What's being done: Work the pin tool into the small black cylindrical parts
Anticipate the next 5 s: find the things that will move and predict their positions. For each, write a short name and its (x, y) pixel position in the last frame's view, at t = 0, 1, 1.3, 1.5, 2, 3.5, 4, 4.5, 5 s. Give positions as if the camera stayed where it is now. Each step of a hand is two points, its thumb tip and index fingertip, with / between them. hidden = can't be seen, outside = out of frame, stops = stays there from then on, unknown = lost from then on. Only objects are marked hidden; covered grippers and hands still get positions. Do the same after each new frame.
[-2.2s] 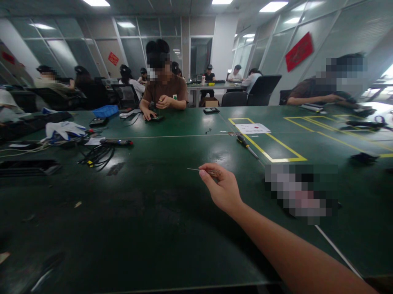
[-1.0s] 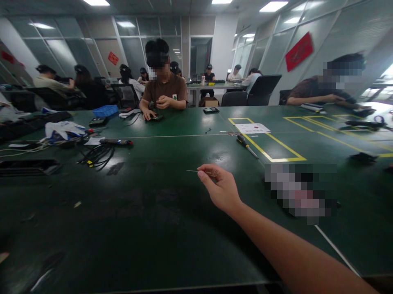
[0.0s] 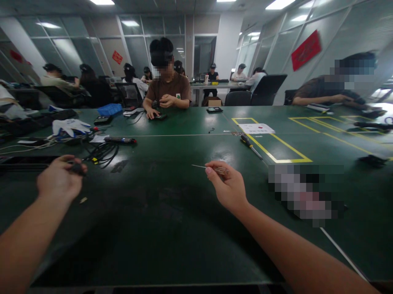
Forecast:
thin pin tool with amber handle: (210, 168) (217, 175) (211, 175) (210, 175) stops
right hand: (207, 169)/(204, 167) (212, 172)/(212, 175) (206, 174)/(206, 176) stops

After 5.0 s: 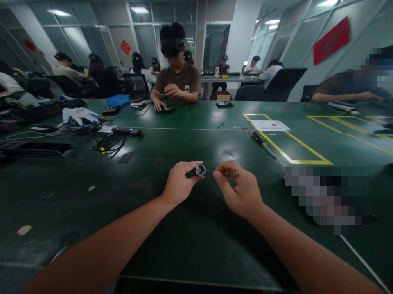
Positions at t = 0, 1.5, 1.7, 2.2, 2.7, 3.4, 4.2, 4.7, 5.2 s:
right hand: (217, 172)/(217, 174) (213, 177)/(214, 178) (214, 176)/(214, 177) (214, 176)/(214, 176) (213, 176)/(213, 176) (214, 175)/(215, 175) (215, 171)/(214, 172) (220, 160)/(220, 164) (221, 158)/(221, 162)

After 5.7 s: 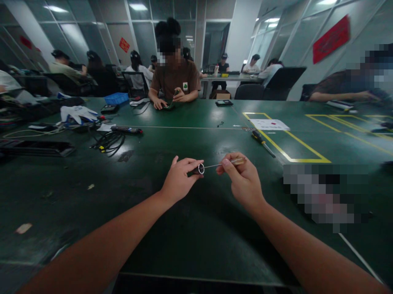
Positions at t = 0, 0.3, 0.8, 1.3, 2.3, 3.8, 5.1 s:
right hand: (221, 160)/(221, 162) (215, 166)/(215, 168) (221, 157)/(221, 160) (220, 160)/(220, 162) (220, 162)/(219, 165) (217, 164)/(216, 166) (218, 160)/(219, 163)

